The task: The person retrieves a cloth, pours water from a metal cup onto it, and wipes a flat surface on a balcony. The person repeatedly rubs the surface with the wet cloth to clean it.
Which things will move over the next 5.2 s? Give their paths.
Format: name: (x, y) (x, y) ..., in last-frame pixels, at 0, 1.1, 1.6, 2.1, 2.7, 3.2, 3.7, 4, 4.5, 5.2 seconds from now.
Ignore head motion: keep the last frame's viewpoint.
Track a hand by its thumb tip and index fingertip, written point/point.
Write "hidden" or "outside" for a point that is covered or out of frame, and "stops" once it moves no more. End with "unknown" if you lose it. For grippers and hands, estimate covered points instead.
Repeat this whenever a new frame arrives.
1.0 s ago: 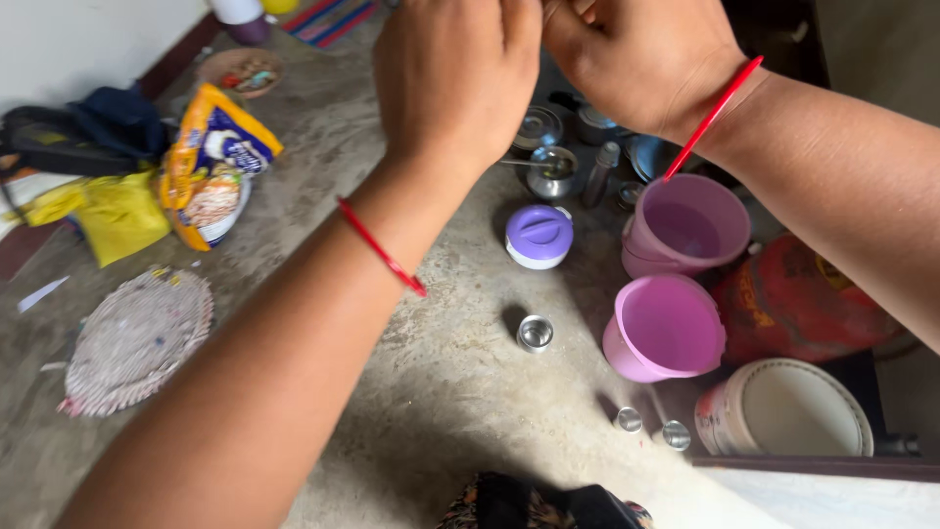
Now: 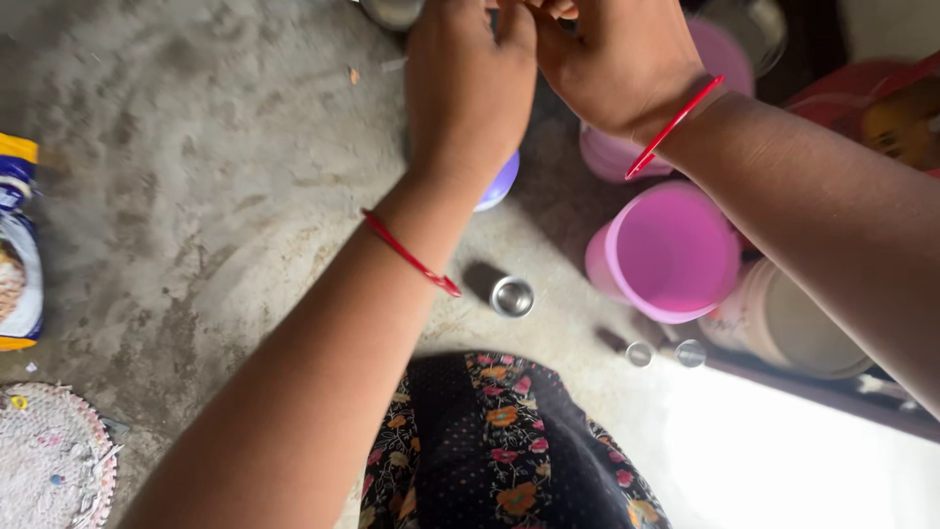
small round steel pot: (511, 297) (431, 214) (419, 194) (583, 114) (697, 153) (644, 124) (724, 94) (815, 129) outside hidden
left hand: outside (419, 223)/(406, 223) (397, 208)/(387, 191) (567, 159)/(544, 139) (638, 127)/(607, 131) (640, 132)/(623, 140) (681, 116)/(652, 98) (787, 104)/(774, 82) outside unknown
right hand: (534, 21)/(531, 13) (437, 262)/(427, 213) (426, 243)/(432, 183) (578, 164)/(605, 145) (641, 160)/(655, 126) (638, 171)/(635, 152) (700, 128)/(727, 124) (818, 106)/(840, 126) outside unknown

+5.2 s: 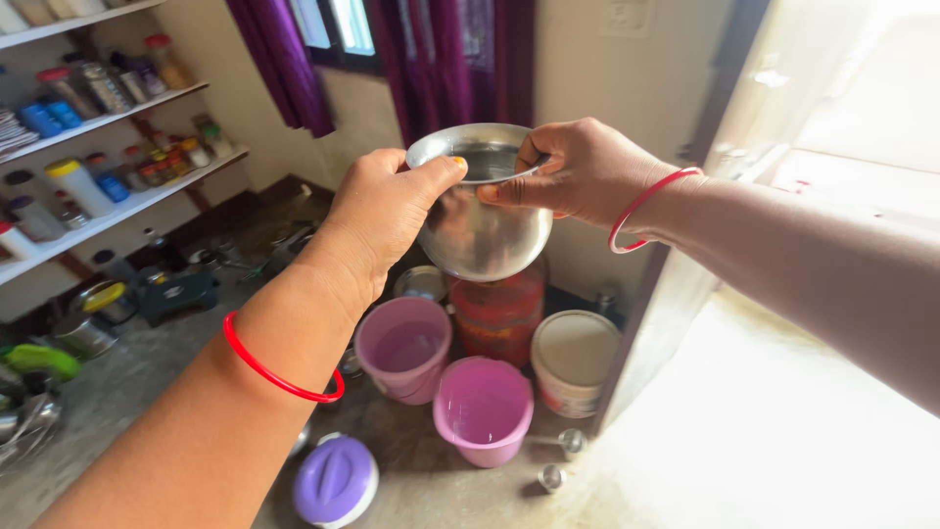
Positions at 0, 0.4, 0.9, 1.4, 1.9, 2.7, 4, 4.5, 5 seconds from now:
small round steel pot: (482, 198) (562, 145) (860, 121) outside outside outside (825, 166) (771, 202) (707, 241)
left hand: (460, 157)/(457, 175) (545, 94)/(532, 112) outside/(780, 45) outside outside outside/(938, 105) (815, 165)/(803, 148) (759, 204)/(755, 186) (695, 238)/(697, 224)
right hand: (488, 200)/(526, 184) (564, 133)/(605, 135) (882, 58)/(935, 83) outside outside outside (841, 147)/(820, 152) (775, 205)/(762, 203) (706, 282)/(700, 260)

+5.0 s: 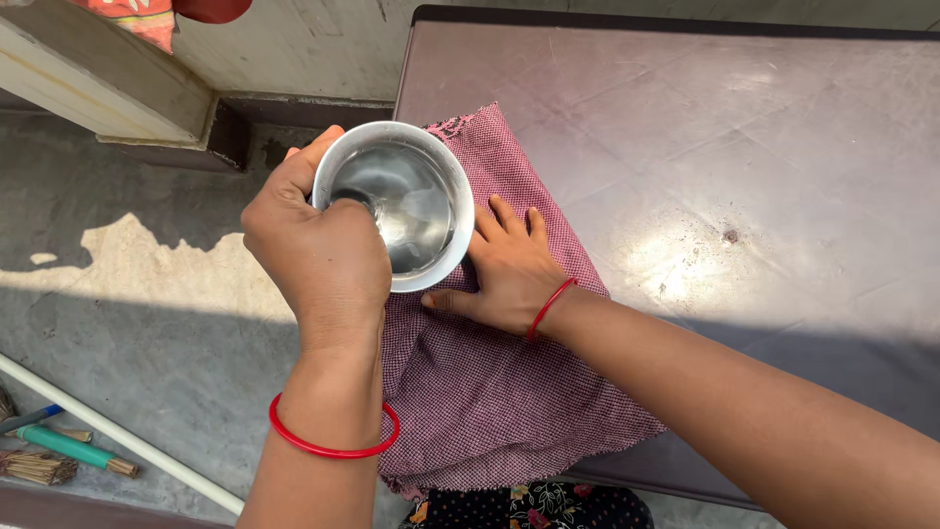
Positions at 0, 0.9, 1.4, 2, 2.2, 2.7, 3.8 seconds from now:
pink patterned cloth: (492, 345) (492, 345) (580, 272) (564, 216) (555, 218) (555, 285) (555, 285)
small round steel pot: (394, 206) (550, 55) (522, 51) (447, 44) (482, 41) (454, 101) (241, 391)
left hand: (337, 208)/(346, 134) outside outside outside outside outside (205, 326)/(200, 310)
right hand: (442, 299)/(439, 207) (549, 93)/(550, 104) (508, 187)/(512, 131) (552, 110)/(568, 44) (578, 100)/(565, 51) (517, 144)/outside (258, 371)/(276, 351)

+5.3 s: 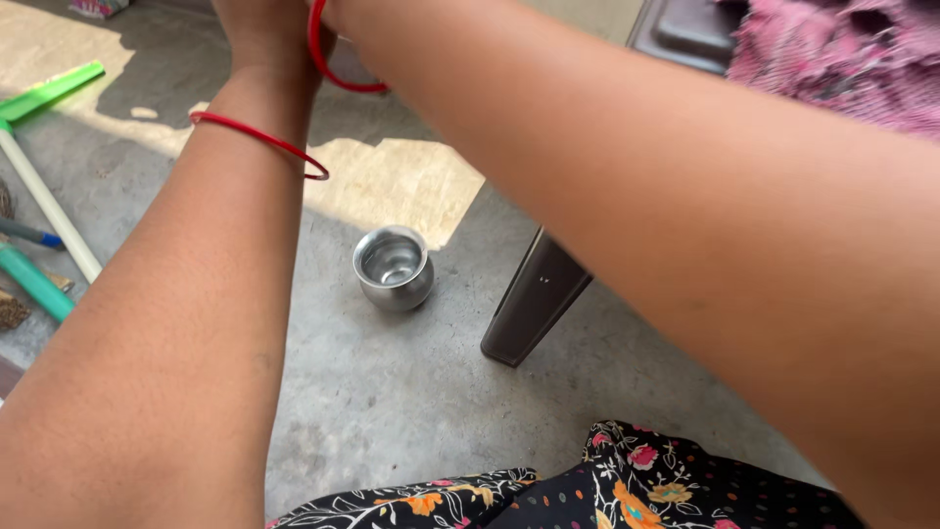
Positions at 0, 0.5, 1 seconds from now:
pink patterned cloth: (840, 59) outside outside

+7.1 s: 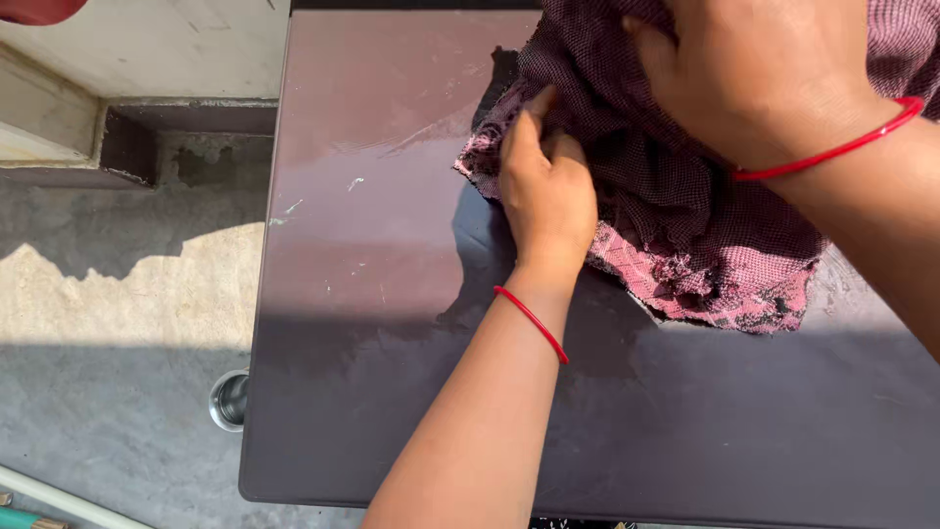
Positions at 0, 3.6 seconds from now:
pink patterned cloth: (683, 184) (731, 284)
left hand: (562, 131)/(547, 81) (503, 130)/(445, 71)
right hand: (625, 53)/(642, 19) (681, 140)/(738, 99)

